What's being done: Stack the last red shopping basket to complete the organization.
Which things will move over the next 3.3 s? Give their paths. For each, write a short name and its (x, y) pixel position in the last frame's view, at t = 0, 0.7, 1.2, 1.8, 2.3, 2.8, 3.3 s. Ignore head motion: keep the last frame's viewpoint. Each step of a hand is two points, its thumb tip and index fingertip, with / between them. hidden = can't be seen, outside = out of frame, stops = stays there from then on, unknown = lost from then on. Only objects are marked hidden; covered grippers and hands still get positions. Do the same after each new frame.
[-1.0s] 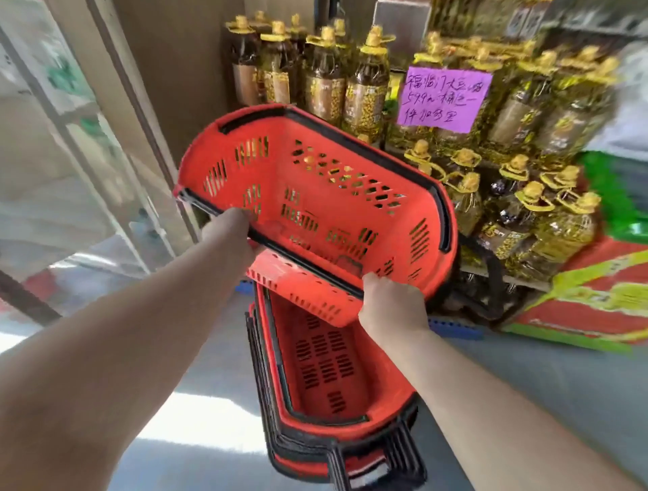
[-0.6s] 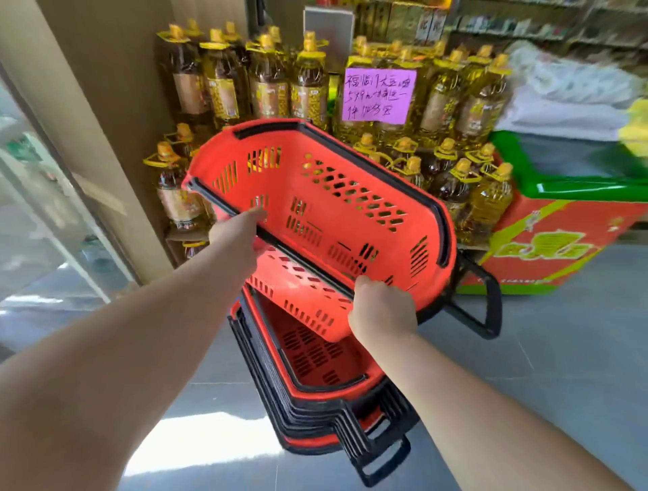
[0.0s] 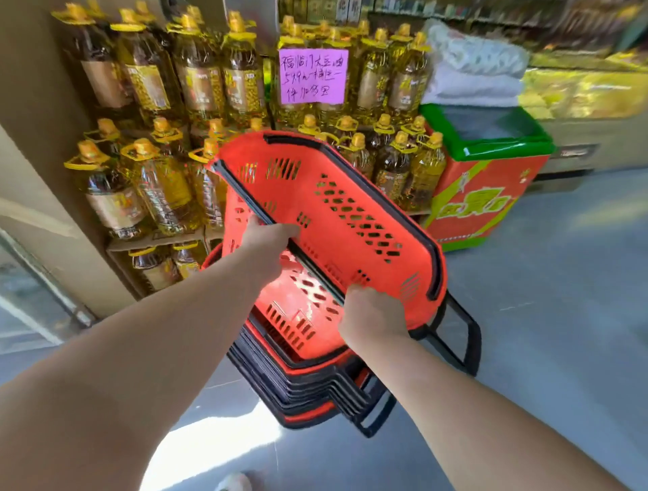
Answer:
red shopping basket: (322, 248) (275, 270) (280, 277) (260, 283) (182, 296) (140, 289) (141, 267)
stack of red shopping baskets: (304, 375) (304, 375) (304, 375) (271, 388) (233, 398) (213, 371) (182, 351)
left hand: (297, 238)/(282, 220) (237, 276)/(227, 271) (234, 289)/(238, 270) (223, 310)/(212, 314) (156, 371)/(144, 352) (139, 355)/(119, 344) (110, 326)/(98, 308)
right hand: (351, 311)/(350, 300) (278, 345)/(282, 335) (261, 354)/(278, 338) (268, 365)/(278, 346) (224, 365)/(225, 343) (207, 333)/(207, 314) (173, 327)/(178, 310)

